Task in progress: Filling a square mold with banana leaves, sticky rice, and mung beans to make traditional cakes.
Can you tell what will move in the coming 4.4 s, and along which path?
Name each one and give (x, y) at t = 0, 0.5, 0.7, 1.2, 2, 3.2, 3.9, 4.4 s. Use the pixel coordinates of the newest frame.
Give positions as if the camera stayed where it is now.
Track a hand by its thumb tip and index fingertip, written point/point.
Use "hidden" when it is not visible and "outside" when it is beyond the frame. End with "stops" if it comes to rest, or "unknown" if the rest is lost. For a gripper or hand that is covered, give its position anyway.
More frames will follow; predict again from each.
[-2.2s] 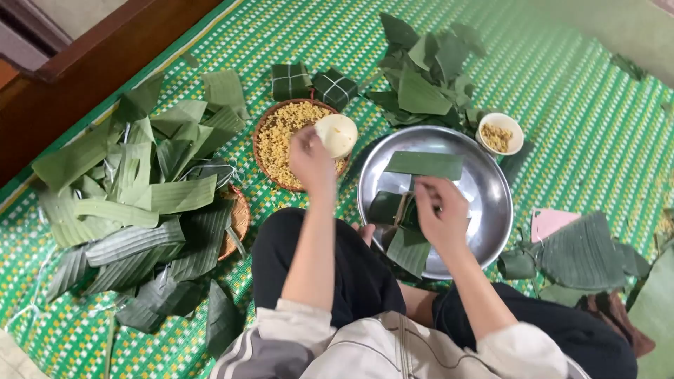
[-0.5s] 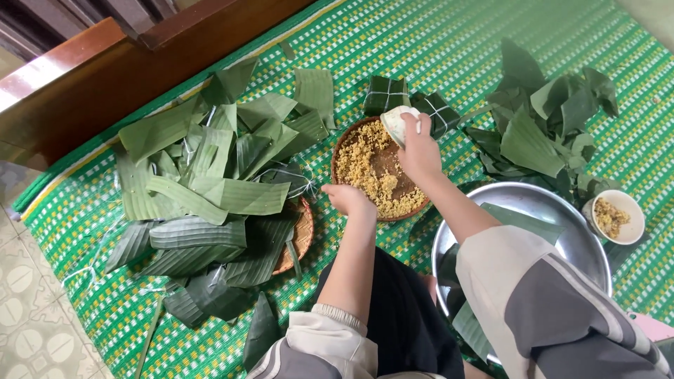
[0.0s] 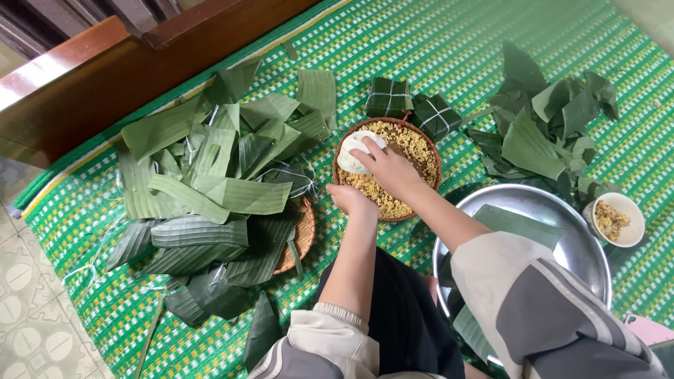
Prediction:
cream ceramic bowl: (360, 152) (395, 174) (409, 161) (405, 173) (391, 176) (396, 171) (431, 164) (509, 213)
left hand: (322, 184)/(337, 188) (340, 194)/(340, 189) (346, 190)/(345, 190) (331, 187)/(332, 196) (348, 178)/(341, 178) (340, 177)/(341, 178) (318, 177)/(283, 175) (320, 164)/(293, 140)
right hand: (378, 171)/(357, 153) (421, 188)/(396, 170) (421, 182)/(413, 150) (409, 193)/(410, 159) (393, 196)/(410, 159) (394, 186)/(420, 175) (429, 183)/(453, 174) (506, 235)/(523, 223)

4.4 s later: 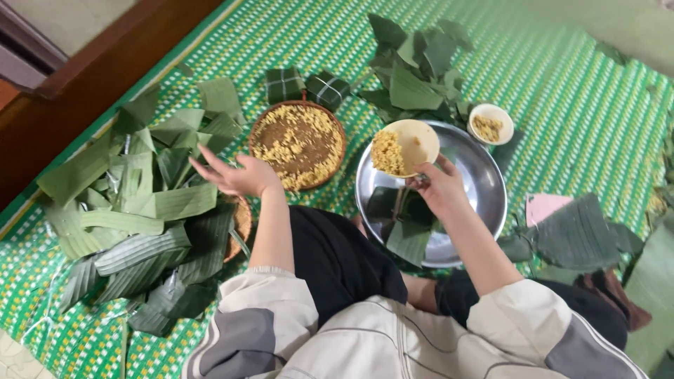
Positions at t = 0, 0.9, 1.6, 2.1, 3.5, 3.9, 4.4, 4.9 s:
cream ceramic bowl: (408, 147) (453, 207) (475, 220) (458, 227) (451, 211) (445, 208) (465, 207) (466, 207)
left hand: (237, 159)/(198, 143) (428, 238)/(423, 233) (427, 216)/(431, 200) (422, 211)/(431, 200) (415, 210)/(423, 198) (417, 210)/(422, 199) (419, 212)/(420, 210) (415, 221)/(412, 229)
right hand: (417, 168)/(431, 154) (460, 233)/(474, 217) (476, 241)/(498, 230) (463, 249)/(482, 237) (435, 230)/(463, 211) (441, 235)/(451, 212) (457, 230)/(496, 207) (454, 230)/(493, 213)

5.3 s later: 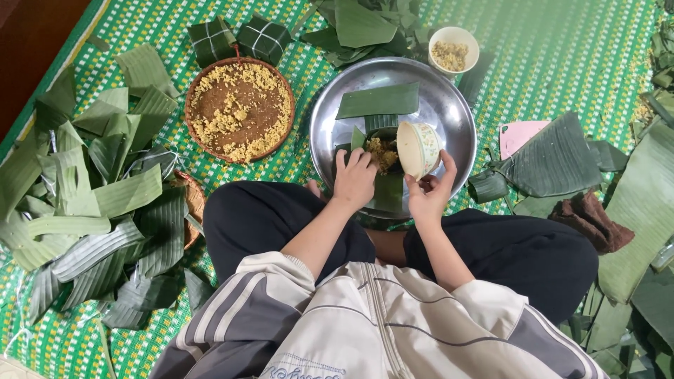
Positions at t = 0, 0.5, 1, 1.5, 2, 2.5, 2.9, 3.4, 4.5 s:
cream ceramic bowl: (418, 149) (406, 149) (389, 110) (246, 91) (177, 113) (203, 112) (181, 117) (229, 100) (360, 142)
left hand: (369, 173)/(372, 168) (370, 168)/(371, 166) (376, 163)/(372, 166) (365, 152)/(363, 146) (359, 150)/(356, 138) (344, 159)/(340, 127) (356, 155)/(340, 137) (356, 148)/(355, 145) (334, 151)/(337, 157)
right hand: (409, 172)/(448, 146) (406, 177)/(416, 149) (386, 142)/(424, 107) (251, 115)/(240, 67) (196, 113)/(155, 121) (203, 121)/(186, 83) (170, 137)/(175, 95) (228, 115)/(246, 95) (364, 170)/(371, 135)

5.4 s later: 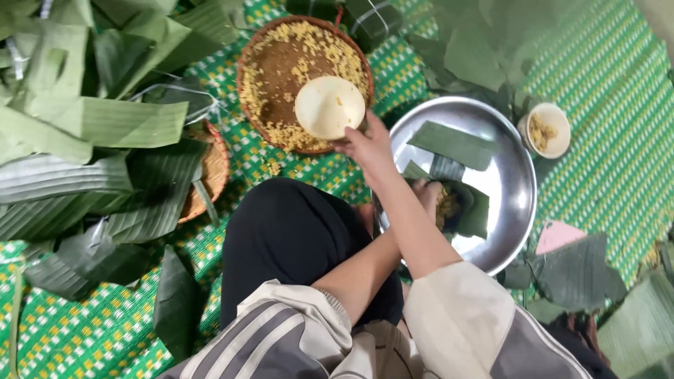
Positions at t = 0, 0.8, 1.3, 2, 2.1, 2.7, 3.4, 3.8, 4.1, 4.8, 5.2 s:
small piece of bean-coated filling: hidden hidden hidden hidden hidden (533, 120) (495, 176) hidden hidden hidden hidden
left hand: (429, 205)/(432, 198) (429, 212)/(442, 197) (434, 210)/(445, 191) (441, 201)/(442, 189) (438, 199)/(439, 189) (437, 182)/(439, 176) (439, 190)/(441, 185) (430, 188)/(432, 184) (435, 179)/(435, 177) (430, 172)/(434, 169) (428, 175)/(432, 172)
right hand: (354, 127)/(369, 113) (455, 234)/(456, 216) (461, 231)/(459, 219) (517, 196)/(517, 191) (538, 182)/(540, 175) (537, 125)/(538, 126) (509, 192)/(504, 188) (485, 205)/(495, 204) (557, 166)/(560, 160) (557, 136)/(560, 136) (554, 150)/(559, 145)

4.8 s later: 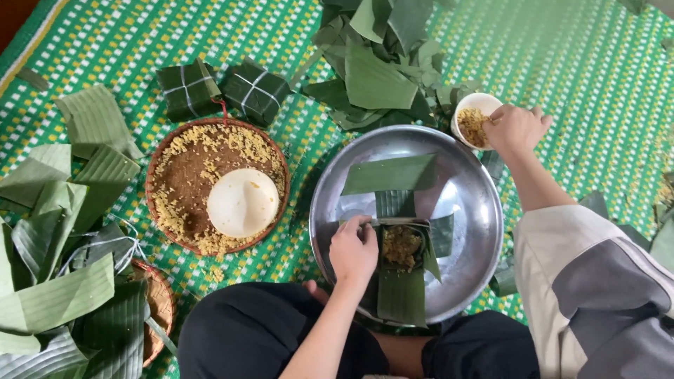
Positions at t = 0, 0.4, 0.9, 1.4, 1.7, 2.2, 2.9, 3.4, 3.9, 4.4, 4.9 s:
cream ceramic bowl: (243, 202) (243, 202) (243, 202) (243, 202) (243, 202) (243, 202) (243, 202) (235, 180) (151, 182) (177, 204) (208, 202)
round woven tray of yellow grains: (218, 186) (218, 186) (218, 186) (218, 186) (218, 186) (218, 186) (218, 186) (216, 176) (212, 177) (209, 174) (206, 171)
small piece of bean-coated filling: hidden hidden (468, 127) (425, 245) (409, 256) hidden hidden hidden hidden hidden hidden
left hand: (367, 229)/(372, 223) (368, 233)/(371, 225) (368, 226)/(370, 219) (368, 231)/(369, 225) (368, 241)/(366, 234) (381, 262)/(380, 258) (162, 251)/(161, 234) (196, 235)/(200, 237) (190, 242)/(186, 236) (190, 237)/(176, 233) (187, 236)/(183, 233)
right hand: (492, 123)/(495, 121) (493, 139)/(497, 133) (466, 133)/(469, 126) (418, 248)/(428, 241) (415, 266)/(413, 258) (406, 262)/(403, 255) (313, 224)/(320, 211) (253, 190)/(269, 173) (189, 187)/(141, 176) (197, 203)/(174, 219) (236, 200)/(203, 227)

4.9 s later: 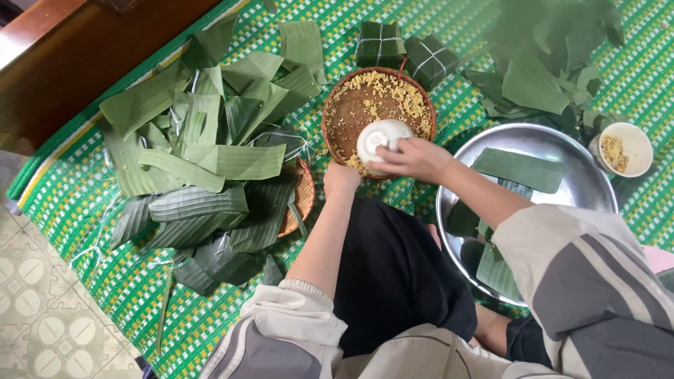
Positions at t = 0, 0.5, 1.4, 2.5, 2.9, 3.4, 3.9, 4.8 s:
cream ceramic bowl: (384, 145) (387, 143) (374, 149) (463, 127) (412, 119) (403, 120) (401, 85) (403, 107)
round woven tray of yellow grains: (378, 123) (382, 123) (382, 122) (365, 131) (379, 131) stops
left hand: (347, 169)/(339, 168) (340, 158)/(338, 165) (344, 150)/(341, 154) (336, 145)/(329, 144) (339, 147)/(332, 145) (339, 145)/(332, 145) (338, 145)/(333, 138) (335, 147)/(328, 146)
right hand: (399, 154)/(369, 165) (392, 156)/(402, 118) (383, 166)/(387, 126) (460, 142)/(495, 106) (419, 139)/(418, 109) (417, 137)/(401, 115) (417, 109)/(393, 83) (414, 129)/(407, 97)

